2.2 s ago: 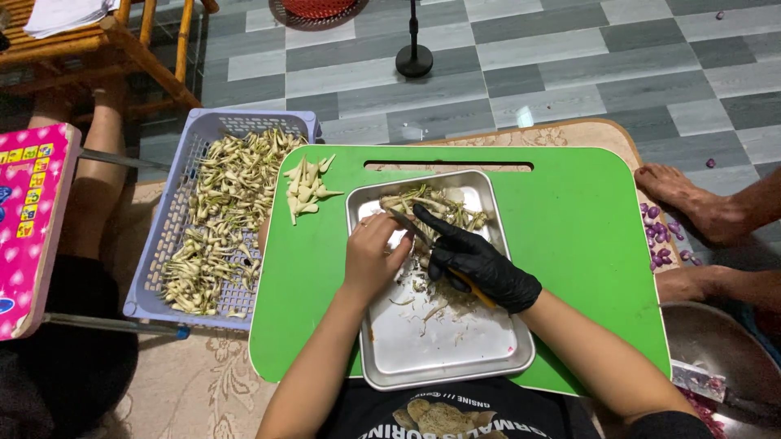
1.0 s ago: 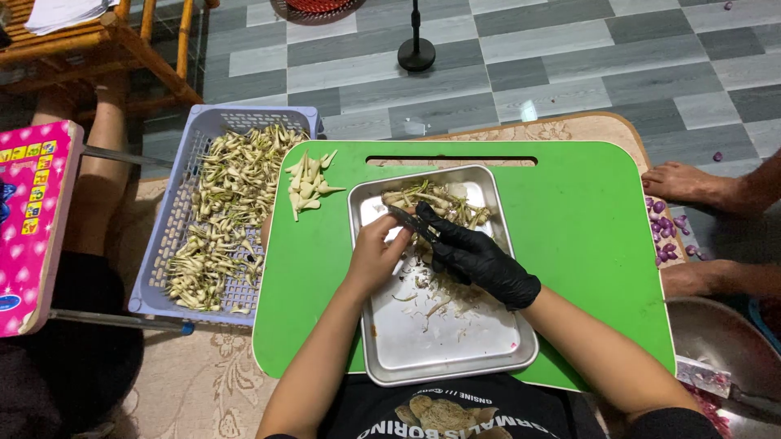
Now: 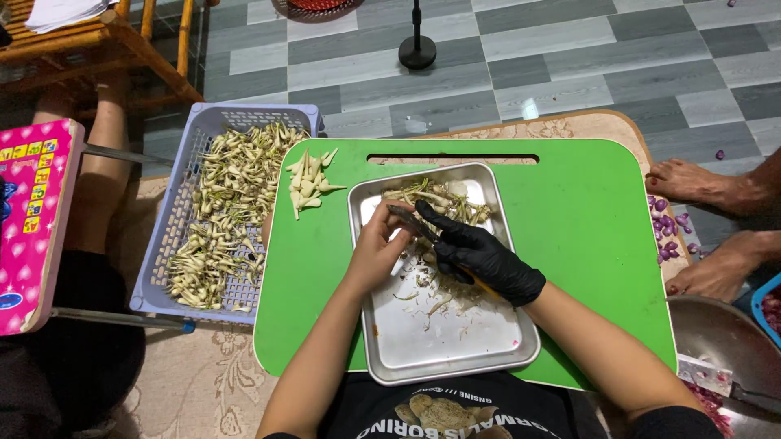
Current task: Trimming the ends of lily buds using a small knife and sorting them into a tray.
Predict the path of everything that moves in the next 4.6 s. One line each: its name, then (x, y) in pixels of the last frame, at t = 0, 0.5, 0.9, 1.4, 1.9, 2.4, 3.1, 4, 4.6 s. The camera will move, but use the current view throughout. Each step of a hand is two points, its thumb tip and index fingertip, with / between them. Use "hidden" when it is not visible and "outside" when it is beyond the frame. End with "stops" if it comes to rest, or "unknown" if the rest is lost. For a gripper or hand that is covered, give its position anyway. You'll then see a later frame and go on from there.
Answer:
small knife with yellow handle: (439, 245) (441, 244) (459, 247) (448, 253) (459, 251) (449, 255) (440, 248) stops
pale lily bud: (404, 224) (407, 227) (421, 228) (406, 218) (410, 220) (408, 219) (406, 222) (412, 224) (408, 228)
left hand: (410, 232)/(411, 211) (412, 232)/(417, 218) (421, 236)/(429, 224) (406, 225)/(408, 197) (408, 222)/(414, 200) (404, 224)/(413, 210) (409, 227)/(418, 202) (410, 230)/(423, 212) (408, 233)/(426, 206)
right hand: (429, 245)/(419, 216) (436, 246)/(426, 223) (444, 231)/(435, 210) (438, 246)/(427, 216) (444, 234)/(428, 213) (441, 248)/(425, 217) (441, 253)/(430, 217) (442, 244)/(430, 212) (442, 251)/(430, 213)

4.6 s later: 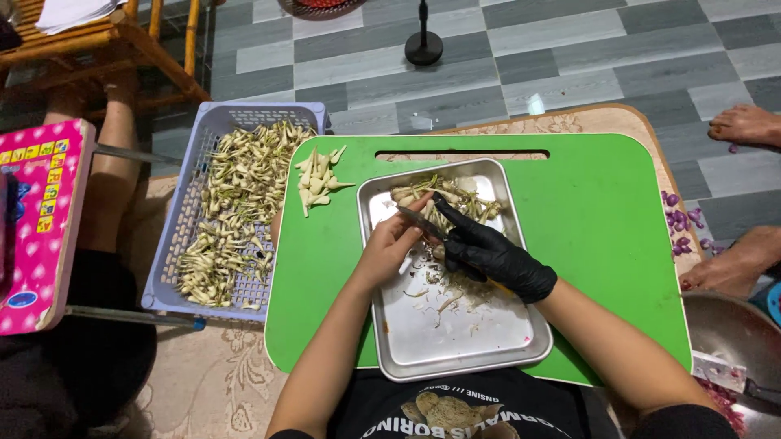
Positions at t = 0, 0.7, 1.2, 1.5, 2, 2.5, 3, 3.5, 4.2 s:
small knife with yellow handle: (449, 243) (449, 240) (448, 241) (452, 238) (467, 234) (456, 239) (470, 237) (452, 242) (449, 243)
right hand: (452, 247)/(440, 209) (450, 244)/(437, 206) (451, 247)/(435, 206) (454, 237)/(439, 207) (458, 222)/(447, 193) (448, 238)/(437, 197) (457, 224)/(448, 196) (446, 244)/(435, 209) (446, 248)/(435, 208)

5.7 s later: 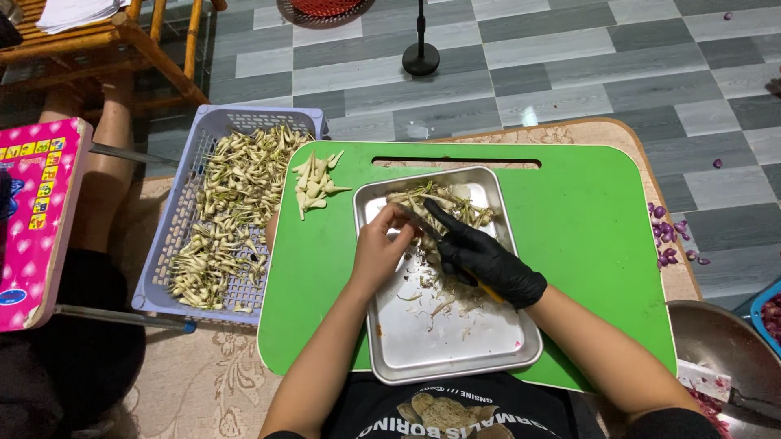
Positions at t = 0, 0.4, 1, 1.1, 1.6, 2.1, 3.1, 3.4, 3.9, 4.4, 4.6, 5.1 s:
left hand: (417, 226)/(416, 223) (406, 219)/(405, 212) (407, 221)/(402, 214) (411, 221)/(406, 214) (408, 223)/(404, 215) (412, 221)/(407, 212) (414, 225)/(410, 217) (415, 222)/(414, 218) (413, 224)/(410, 222) (414, 221)/(412, 215) (412, 223)/(407, 219) (414, 222)/(407, 222)
right hand: (441, 248)/(430, 211) (446, 242)/(430, 215) (446, 244)/(429, 217) (448, 241)/(432, 215) (443, 245)/(429, 219) (442, 244)/(433, 213) (442, 244)/(431, 209) (446, 240)/(433, 207) (443, 246)/(429, 212) (451, 235)/(432, 210) (445, 248)/(429, 214) (455, 234)/(436, 208)

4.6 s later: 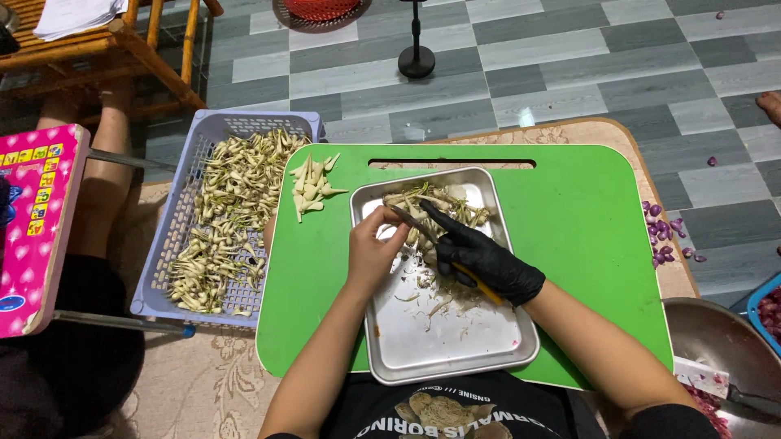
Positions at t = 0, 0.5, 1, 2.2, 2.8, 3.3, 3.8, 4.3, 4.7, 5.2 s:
small knife with yellow handle: (443, 250) (456, 249) (454, 251) (450, 249) (453, 251) (449, 250) (458, 250) (447, 253) (460, 250) (457, 253)
right hand: (442, 249)/(426, 216) (450, 236)/(432, 210) (446, 239)/(426, 213) (442, 242)/(427, 213) (446, 239)/(427, 213) (445, 241)/(427, 215) (453, 238)/(429, 216) (444, 251)/(430, 217) (452, 235)/(430, 213) (452, 240)/(429, 216)

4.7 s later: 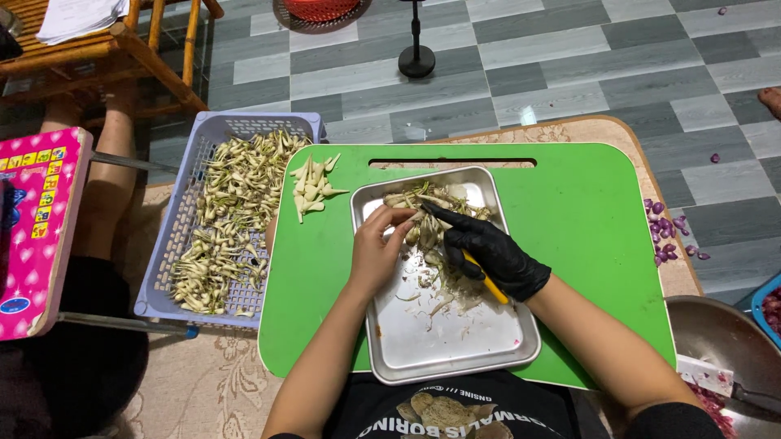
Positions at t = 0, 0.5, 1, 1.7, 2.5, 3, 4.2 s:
left hand: (413, 224)/(415, 213) (413, 223)/(414, 216) (412, 225)/(411, 218) (411, 223)/(411, 215) (410, 222)/(415, 213) (411, 223)/(417, 215) (405, 224)/(412, 197)

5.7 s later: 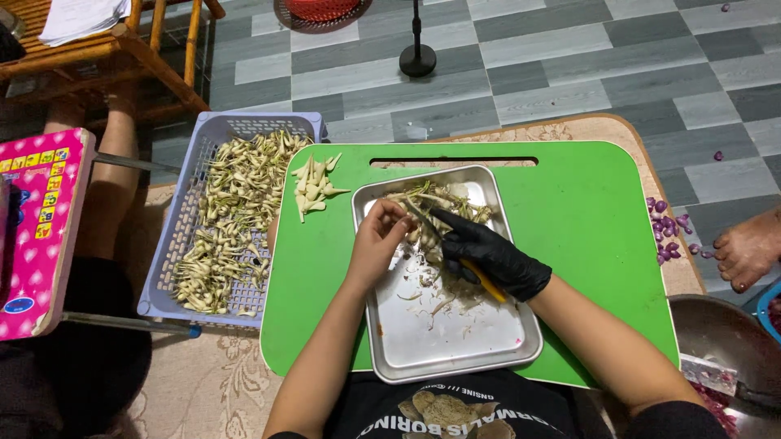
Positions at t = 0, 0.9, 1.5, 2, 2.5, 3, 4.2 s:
pale lily bud: (406, 219) (423, 233) (433, 237) (407, 216) (413, 220) (411, 212) (416, 229)
left hand: (408, 222)/(404, 215) (427, 238)/(429, 236) (437, 247)/(445, 238) (413, 225)/(413, 206) (412, 221)/(416, 210) (410, 218)/(411, 209) (426, 237)/(423, 226)
right hand: (442, 247)/(430, 217) (445, 245)/(430, 225) (450, 229)/(436, 206) (451, 227)/(435, 206) (446, 238)/(432, 212) (451, 235)/(431, 212) (448, 248)/(433, 216)

